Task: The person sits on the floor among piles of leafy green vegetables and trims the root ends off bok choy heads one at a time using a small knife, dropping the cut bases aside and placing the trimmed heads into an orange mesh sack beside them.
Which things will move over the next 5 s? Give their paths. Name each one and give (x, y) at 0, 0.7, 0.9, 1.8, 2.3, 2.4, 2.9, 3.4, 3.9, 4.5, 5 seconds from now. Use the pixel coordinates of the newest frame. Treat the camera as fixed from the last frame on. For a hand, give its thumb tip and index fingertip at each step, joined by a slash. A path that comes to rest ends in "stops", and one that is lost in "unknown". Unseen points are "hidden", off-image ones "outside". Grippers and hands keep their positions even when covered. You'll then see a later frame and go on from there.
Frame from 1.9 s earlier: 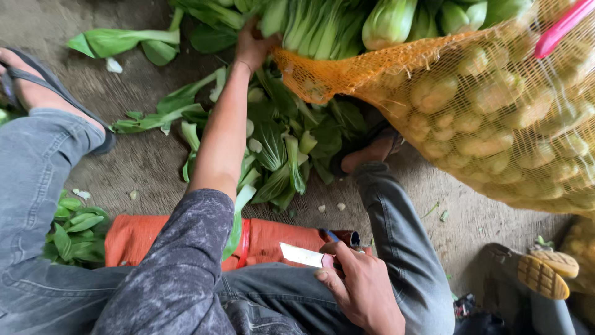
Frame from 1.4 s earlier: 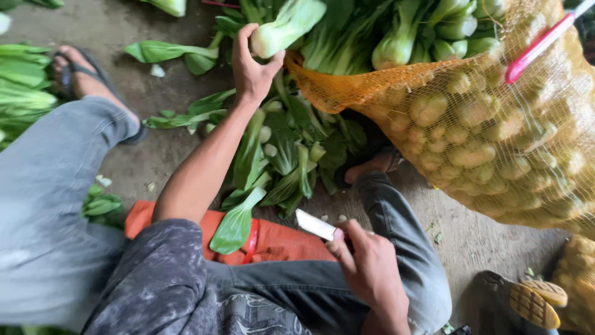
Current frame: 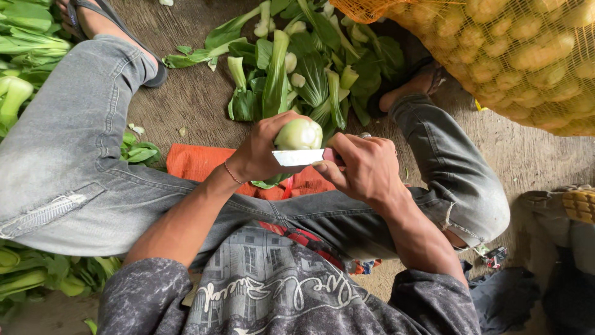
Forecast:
small knife with pink handle: (306, 157) (303, 164) (319, 133) (337, 110) (303, 131) (295, 142) (268, 135) (273, 123) (304, 123) (277, 142) (285, 149)
bok choy head: (298, 135) (296, 145) (299, 160) (2, 73) hidden hidden hidden hidden hidden hidden hidden
bok choy head: outside outside outside outside outside outside outside outside (279, 72) (269, 125) (284, 132)
left hand: (311, 162)/(311, 124) (309, 163)/(308, 134) (311, 183)/(314, 146) outside (14, 62)/(23, 56) (140, 26)/(131, 16) outside unknown
right hand: (316, 163)/(336, 155) (311, 170)/(343, 164) (328, 141)/(356, 143) (351, 124)/(365, 131) (315, 146)/(311, 156) (298, 148)/(296, 159) (273, 143)/(277, 154) (277, 132)/(276, 144) (312, 129)/(314, 131) (288, 147)/(306, 146) (294, 152)/(313, 153)

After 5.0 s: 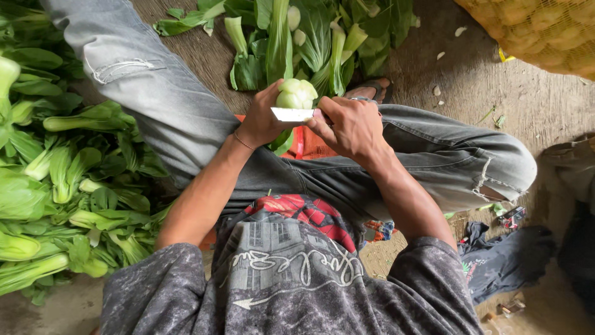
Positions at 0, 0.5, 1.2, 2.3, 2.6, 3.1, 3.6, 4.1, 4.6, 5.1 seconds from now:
small knife with pink handle: (297, 114) (304, 111) (345, 53) (359, 80) (360, 51) (333, 69) (344, 50) (299, 88) (300, 85) (334, 52)
bok choy head: (296, 95) (299, 94) (303, 104) (309, 77) (291, 76) (312, 88) (298, 72) (297, 72) (297, 76) (290, 86)
loose bok choy leaf: hidden hidden hidden (338, 132) (323, 66) (286, 43) stops
left hand: (308, 120)/(297, 89) (311, 126)/(295, 85) (316, 128)/(307, 86) (300, 86)/(309, 76) (270, 64)/(302, 75) (318, 115)/(312, 73) (308, 95)/(302, 58) (313, 96)/(296, 61) (311, 98)/(295, 65) (308, 98)/(293, 56)
right hand: (308, 117)/(328, 118) (317, 110)/(339, 113) (355, 61)/(361, 79) (336, 94)/(339, 83) (336, 77)/(357, 42) (317, 98)/(328, 70) (339, 72)/(353, 50) (310, 94)/(324, 92) (312, 92)/(326, 93) (342, 64)/(349, 80)

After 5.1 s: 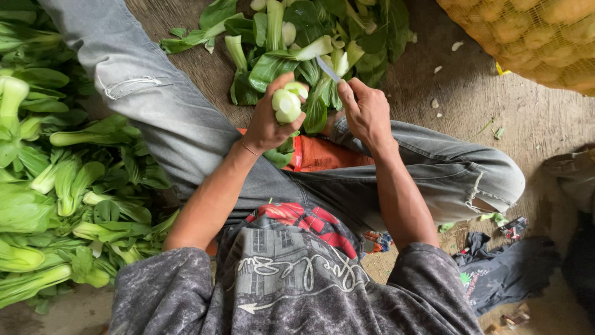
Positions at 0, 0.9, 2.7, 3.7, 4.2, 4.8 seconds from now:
small knife with pink handle: (330, 72) (340, 68) (398, 74) (337, 93) (314, 101) (303, 89)
bok choy head: (287, 104) (168, 71) hidden hidden hidden hidden
large bok choy head: hidden outside outside (308, 99) (297, 85) (272, 77)
left hand: (305, 117)/(290, 76) (128, 90)/(132, 57) outside (317, 124)/(300, 65) (308, 109)/(296, 58) (299, 95)/(273, 47)
right hand: (337, 83)/(345, 98) (346, 77)/(332, 97) (403, 91)/(372, 96) (315, 106)/(327, 74) (323, 107)/(318, 74) (322, 92)/(332, 84)

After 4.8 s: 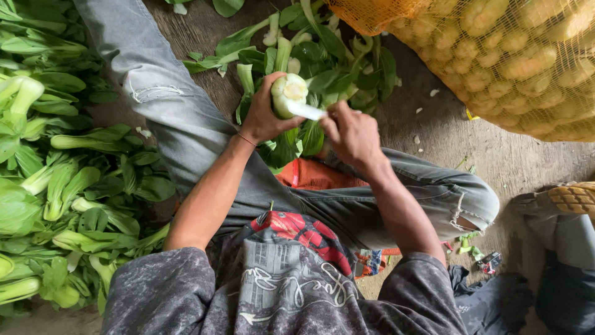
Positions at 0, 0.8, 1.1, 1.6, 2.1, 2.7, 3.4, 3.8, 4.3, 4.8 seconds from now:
small knife with pink handle: (309, 112) (295, 125) (350, 78) (332, 88) (308, 119) (327, 113) (354, 88) (365, 80) (366, 83) (345, 89)
large bok choy head: (289, 95) (296, 105) (303, 125) (278, 115) (300, 117) (311, 131) (285, 112) (289, 125) (297, 139) hidden
left hand: (304, 118)/(285, 74) (306, 131)/(290, 92) (312, 152)/(297, 104) (256, 83)/(296, 83) (284, 135)/(313, 106) (308, 162)/(325, 123) (272, 76)/(288, 82) (291, 91)/(305, 94) (302, 105)/(305, 110) unknown
right hand: (326, 115)/(334, 110) (310, 130)/(319, 125) (357, 89)/(360, 93) (337, 102)/(341, 105) (319, 127)/(330, 119) (346, 120)/(354, 116) (363, 95)/(362, 111) (370, 91)/(366, 107) (372, 90)/(365, 103) (353, 99)/(354, 112)

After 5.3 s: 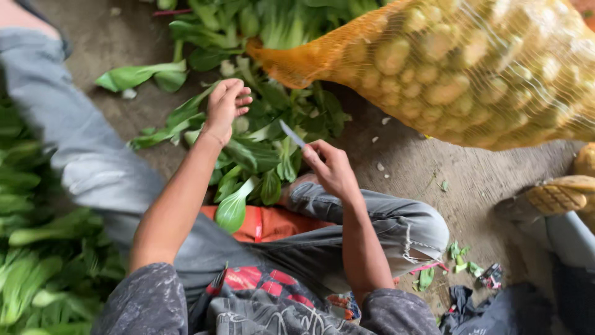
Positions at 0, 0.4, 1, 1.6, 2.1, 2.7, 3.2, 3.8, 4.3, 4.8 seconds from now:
small knife with pink handle: (295, 137) (298, 137) (291, 140) (302, 135) (317, 143) (308, 135) (278, 147) (238, 164) (232, 173) (237, 184)
bok choy head: hidden (298, 20) (301, 24) (280, 7) (261, 162) (253, 150) (231, 167) (233, 150) (232, 158) (234, 171)
left hand: (238, 80)/(240, 80) (309, 37)/(292, 31) (322, 44)/(286, 48) (283, 41)/(260, 6) (256, 178)/(252, 143) (260, 165)/(235, 122) (228, 156)/(246, 135) (249, 169)/(236, 136) (243, 179)/(244, 158) (241, 191)/(248, 167)
right hand: (304, 150)/(304, 152) (309, 150)/(310, 150) (301, 152)/(301, 153) (314, 149)/(314, 150) (303, 146)/(307, 146) (300, 147)/(295, 142) (250, 171)/(244, 162) (251, 168)/(262, 164) (244, 177)/(259, 166) (251, 186)/(264, 174)

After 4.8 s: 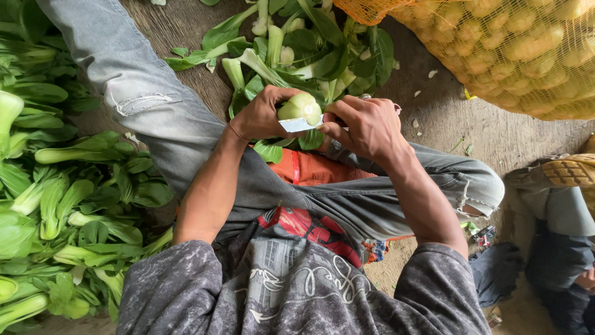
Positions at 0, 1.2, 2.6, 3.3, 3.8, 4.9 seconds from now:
small knife with pink handle: (304, 124) (331, 103) (336, 91) (333, 78) (292, 112) (302, 104)
bok choy head: (299, 109) (305, 130) (302, 107) (286, 86) (292, 96) (294, 103)
left hand: (303, 132)/(313, 106) (306, 153)/(317, 127) (302, 125)/(310, 100) (303, 108)/(296, 79) (310, 120)/(300, 93) (307, 125)/(297, 91)
right hand: (322, 128)/(333, 116) (342, 109)/(348, 109) (329, 114)/(330, 101) (342, 87)/(361, 91) (305, 117)/(328, 112) (316, 110)/(338, 116)

